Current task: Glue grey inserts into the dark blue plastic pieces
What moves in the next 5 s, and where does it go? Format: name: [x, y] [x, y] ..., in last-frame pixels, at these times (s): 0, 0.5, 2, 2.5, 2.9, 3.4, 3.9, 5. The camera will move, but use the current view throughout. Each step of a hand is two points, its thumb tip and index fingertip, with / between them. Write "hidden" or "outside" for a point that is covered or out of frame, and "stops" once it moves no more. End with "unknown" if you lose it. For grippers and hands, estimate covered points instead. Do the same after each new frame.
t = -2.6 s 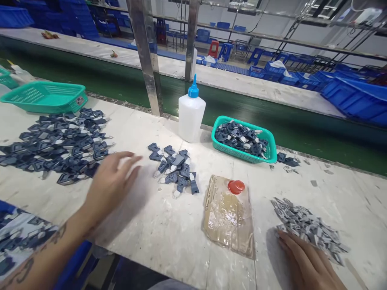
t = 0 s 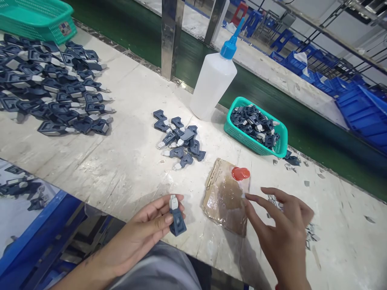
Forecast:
dark blue plastic piece with white tip: [177, 218] [190, 220] [189, 236] [153, 213] [108, 112] [113, 117] stops
dark blue plastic piece with white tip: [185, 161] [185, 161] [185, 161] [185, 161] [185, 161] [185, 161] [162, 176] [176, 208]
small grey insert: hidden hidden hidden hidden hidden hidden [256, 227] [232, 195]
left hand: [174, 212]/[178, 198] [189, 215]/[193, 212] [194, 247]/[199, 241] [156, 205]/[176, 194] [125, 122]/[132, 114] [186, 170]/[185, 163] [166, 170]/[161, 166] [176, 199]/[180, 189]

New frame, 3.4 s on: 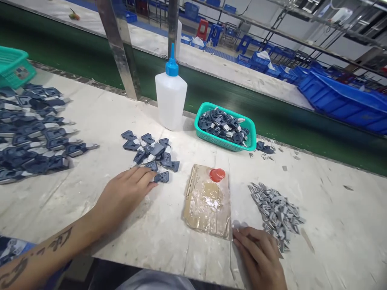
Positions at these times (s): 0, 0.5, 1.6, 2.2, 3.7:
dark blue plastic piece with white tip: [161, 177] [130, 200] [149, 230] [152, 228] [171, 241]
small grey insert: hidden [241, 228] [211, 200] [218, 200] [175, 241]
left hand: [158, 187]/[159, 180] [127, 195]/[125, 190] [145, 221]/[151, 209] [148, 224]/[152, 212] [165, 238]/[171, 234]
right hand: [242, 241]/[235, 231] [246, 238]/[246, 228] [216, 204]/[215, 201] [221, 206]/[221, 201] [181, 250]/[176, 246]

